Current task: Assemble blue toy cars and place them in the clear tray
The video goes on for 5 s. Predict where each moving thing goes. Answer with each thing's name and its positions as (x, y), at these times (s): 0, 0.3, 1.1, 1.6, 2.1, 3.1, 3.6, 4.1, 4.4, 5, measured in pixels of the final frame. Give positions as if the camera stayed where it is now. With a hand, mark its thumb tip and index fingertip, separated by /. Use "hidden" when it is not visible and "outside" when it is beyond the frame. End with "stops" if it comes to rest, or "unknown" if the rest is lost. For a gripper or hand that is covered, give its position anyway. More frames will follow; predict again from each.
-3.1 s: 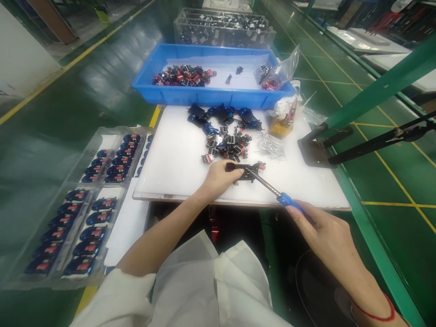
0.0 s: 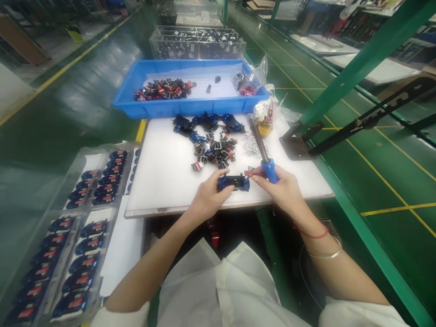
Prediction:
blue-handled soldering iron: (267, 163) (262, 179) (272, 182) (266, 183) (263, 176) (269, 167) (268, 163) (262, 158) (278, 159) (276, 201)
blue toy car body: (234, 183) (239, 185) (242, 186) (241, 186) (242, 191) (236, 179) (239, 178) (241, 176) (237, 168) (234, 168)
small red and black car part: (249, 173) (245, 186) (249, 187) (247, 186) (248, 189) hidden hidden hidden hidden hidden
left hand: (232, 187)/(229, 172) (240, 192)/(237, 174) (245, 197)/(246, 177) (244, 197)/(243, 176) (231, 182)/(238, 177) (243, 182)/(237, 180) (247, 178)/(242, 176) (247, 178)/(242, 170) (239, 170)/(235, 164) (234, 170)/(231, 163)
right hand: (250, 175)/(252, 174) (247, 187)/(248, 185) (252, 187)/(252, 186) (250, 186)/(250, 186) (248, 190)/(247, 189) (255, 179)/(246, 177) (253, 176)/(252, 177) (249, 172)/(248, 172) (265, 172)/(264, 168) (286, 213)/(276, 202)

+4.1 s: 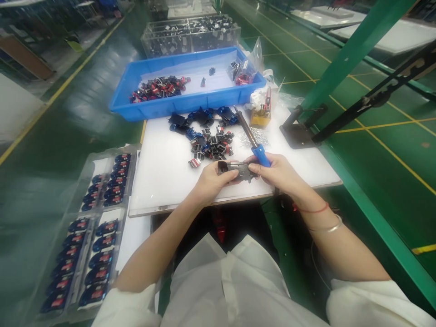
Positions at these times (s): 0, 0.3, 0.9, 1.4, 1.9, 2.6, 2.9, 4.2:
blue-handled soldering iron: (258, 150) (275, 150) (274, 193) (272, 194) (272, 195) (274, 193) (272, 192) (267, 154)
blue toy car body: (237, 170) (233, 162) (230, 162) (231, 162) (231, 163) (231, 163) (231, 163) (249, 181)
left hand: (242, 172)/(238, 164) (235, 164)/(231, 158) (231, 164)/(228, 157) (231, 165)/(229, 157) (231, 165)/(229, 157) (231, 164)/(229, 157) (231, 164)/(229, 157) (245, 187)/(249, 175)
right hand: (244, 165)/(244, 165) (262, 164)/(262, 160) (284, 205)/(275, 194) (281, 204)/(273, 193) (280, 204)/(272, 193) (284, 202)/(273, 193) (282, 200)/(272, 192) (260, 161)/(257, 167)

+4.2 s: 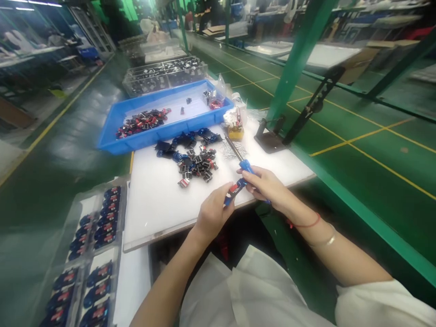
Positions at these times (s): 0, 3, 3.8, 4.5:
blue toy car body: (234, 191) (96, 217) hidden hidden
small red and black car part: (234, 189) (97, 215) hidden hidden
left hand: (232, 197)/(233, 186) (93, 210)/(89, 211) (106, 172)/(112, 167) (171, 154)/(169, 145)

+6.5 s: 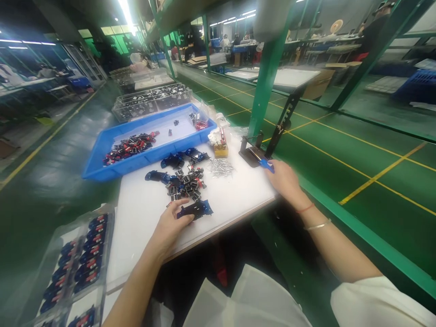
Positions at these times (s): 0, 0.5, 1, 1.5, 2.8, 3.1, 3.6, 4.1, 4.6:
blue toy car body: (195, 211) (215, 206) stops
thin silver strip: hidden hidden (237, 168) (228, 191) (212, 211) stops
left hand: (195, 214)/(190, 201) (215, 208)/(207, 197) (214, 207)/(208, 195) (214, 207)/(207, 196) (211, 213)/(206, 199) stops
right hand: (268, 169)/(266, 164) (239, 170)/(237, 172) (240, 170)/(238, 172) (228, 192)/(229, 192) (222, 212)/(217, 213) stops

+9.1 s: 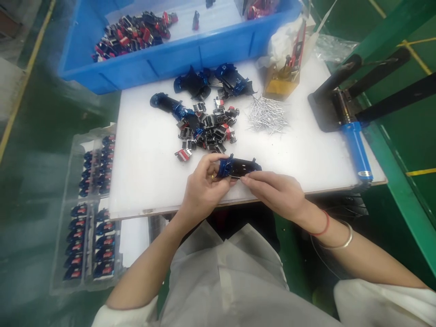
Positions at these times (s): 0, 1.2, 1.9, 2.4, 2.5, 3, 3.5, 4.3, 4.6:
blue toy car body: (239, 167) (242, 169) (240, 168) (234, 168) (239, 173) (254, 211) (253, 210) (240, 178) (245, 169)
left hand: (233, 179)/(228, 159) (232, 182)/(229, 162) (233, 181)/(227, 160) (237, 176)/(225, 159) (240, 180)/(226, 164) (252, 221)/(253, 204) (253, 217)/(253, 212) (242, 178)/(237, 179) (245, 167)/(239, 169)
right hand: (252, 184)/(239, 182) (254, 185)/(241, 184) (254, 184)/(239, 182) (247, 182)/(241, 180) (251, 187)/(244, 186) (270, 212)/(266, 216) (262, 212)/(260, 212) (351, 147)/(344, 144) (345, 142)/(351, 141)

